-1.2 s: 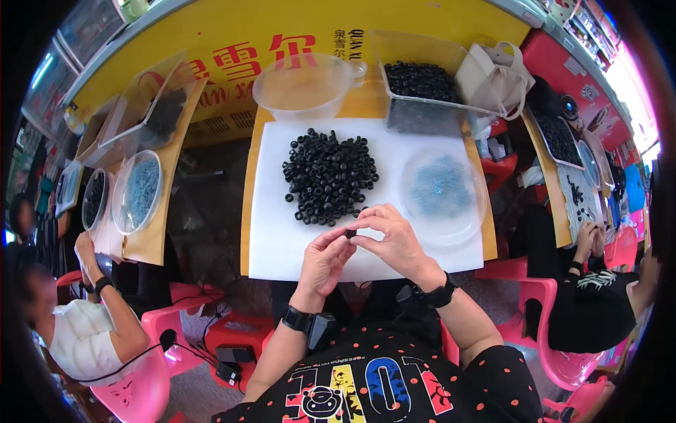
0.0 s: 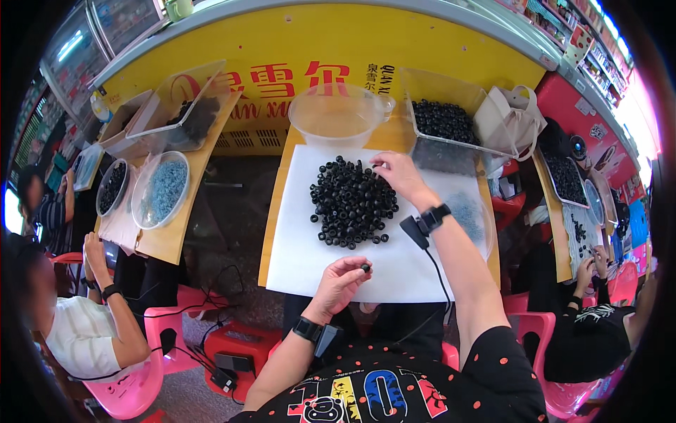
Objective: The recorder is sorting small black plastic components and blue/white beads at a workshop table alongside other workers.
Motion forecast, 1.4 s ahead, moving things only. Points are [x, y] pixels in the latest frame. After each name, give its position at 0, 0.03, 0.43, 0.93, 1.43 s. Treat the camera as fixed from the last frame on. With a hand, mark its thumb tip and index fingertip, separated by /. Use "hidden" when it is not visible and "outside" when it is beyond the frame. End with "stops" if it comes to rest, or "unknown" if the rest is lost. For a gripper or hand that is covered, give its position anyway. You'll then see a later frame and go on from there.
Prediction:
small black plastic ring: [375, 166] [374, 167] [395, 250] [393, 264] [382, 267]
right hand: [378, 172]/[371, 165] [379, 175]/[373, 168] [400, 251]/[391, 239] [393, 269]/[392, 261] [432, 244]/[431, 239]

